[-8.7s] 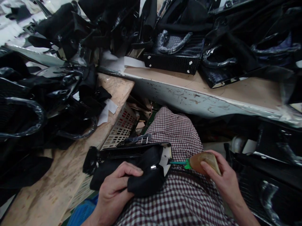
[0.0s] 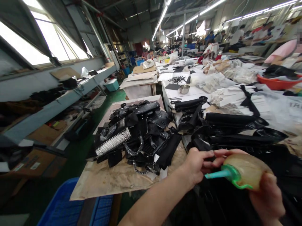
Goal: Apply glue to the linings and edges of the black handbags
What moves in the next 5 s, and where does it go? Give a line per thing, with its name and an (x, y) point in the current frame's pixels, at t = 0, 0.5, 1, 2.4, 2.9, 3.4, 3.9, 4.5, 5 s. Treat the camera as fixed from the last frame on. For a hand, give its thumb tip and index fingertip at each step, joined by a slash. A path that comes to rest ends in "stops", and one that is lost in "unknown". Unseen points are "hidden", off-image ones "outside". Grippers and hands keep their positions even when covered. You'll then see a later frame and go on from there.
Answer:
amber glue bottle with green nozzle: (245, 171) hidden hidden (187, 135) (191, 135) (208, 138) (226, 178) (220, 225) outside
black handbag with loose lining: (215, 191) (182, 152) (182, 152) (182, 152) (182, 152) (182, 152) (182, 152) (182, 152) (187, 158)
black crocodile-pattern handbag with wrapped handles: (161, 146) (161, 146) (161, 146) (161, 146) (161, 146) (161, 146) (151, 144) (144, 156) (144, 156)
left hand: (219, 157)/(215, 156) (209, 156)/(209, 152) (167, 159)/(169, 156) unknown

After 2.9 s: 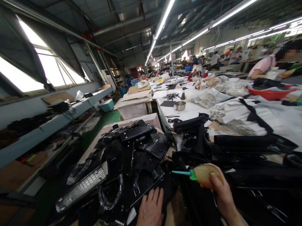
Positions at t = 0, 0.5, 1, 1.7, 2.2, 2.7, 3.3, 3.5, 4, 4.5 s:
amber glue bottle with green nozzle: (206, 175) (239, 189) outside hidden hidden hidden hidden hidden hidden hidden
black handbag with loose lining: (191, 195) (191, 195) (191, 195) (191, 195) (209, 209) (207, 207) (210, 210) (213, 211) (208, 218) (208, 218)
black crocodile-pattern handbag with wrapped handles: (145, 186) (145, 186) (151, 189) outside outside outside outside outside (139, 225) outside
left hand: (164, 213)/(163, 189) (167, 216)/(168, 193) (164, 201)/(162, 196) (179, 208)/(191, 203) (208, 215)/(210, 205) outside/(206, 209) outside/(207, 211) outside/(219, 214) (168, 203)/(167, 192) (151, 193)/(149, 190)
right hand: (210, 171)/(207, 166) (253, 189)/(234, 177) outside unknown

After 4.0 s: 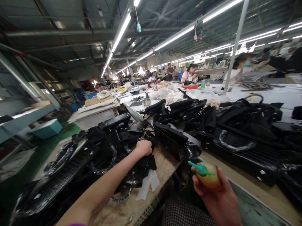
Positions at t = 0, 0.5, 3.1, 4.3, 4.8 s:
amber glue bottle with green nozzle: (208, 175) (212, 176) outside hidden outside
black crocodile-pattern handbag with wrapped handles: (136, 157) (131, 154) hidden outside outside
left hand: (152, 148)/(150, 144) (139, 138)/(138, 140) outside outside outside
right hand: (217, 170)/(203, 168) (219, 168)/(205, 166) outside/(190, 225) unknown

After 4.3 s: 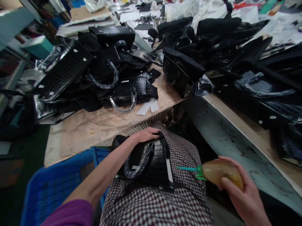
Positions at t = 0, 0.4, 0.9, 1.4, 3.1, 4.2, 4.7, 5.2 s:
amber glue bottle with green nozzle: hidden (204, 157) (202, 155) (203, 154) (217, 172) (208, 146) (205, 147) (205, 152)
black crocodile-pattern handbag with wrapped handles: (149, 160) (148, 159) (148, 160) (147, 159) (145, 160) (150, 152) stops
left hand: (161, 138)/(160, 141) (161, 137)/(160, 140) (160, 137)/(158, 139) (160, 137)/(159, 139) (148, 131)/(151, 135) (155, 150)/(158, 151) (156, 152)/(158, 154) (156, 152)/(159, 154)

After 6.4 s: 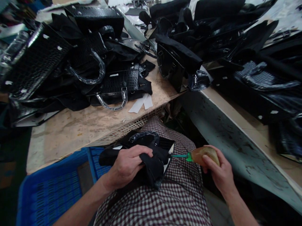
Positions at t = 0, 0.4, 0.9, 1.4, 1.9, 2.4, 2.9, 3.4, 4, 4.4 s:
amber glue bottle with green nozzle: hidden (203, 159) (203, 167) (203, 178) (205, 175) (206, 167) (204, 169) (204, 170) (210, 168) (246, 186)
black crocodile-pattern handbag with wrapped handles: (142, 158) (142, 158) (142, 157) (142, 158) (142, 157) (143, 157) (142, 157) (142, 156) (142, 154) (155, 148)
left hand: (146, 159)/(151, 160) (145, 158)/(151, 159) (146, 160)/(151, 161) (146, 158)/(151, 159) (146, 157)/(151, 159) (146, 157)/(152, 158) (148, 157)/(153, 159) (147, 157)/(153, 159) (147, 155)/(154, 155) (149, 142)/(149, 146)

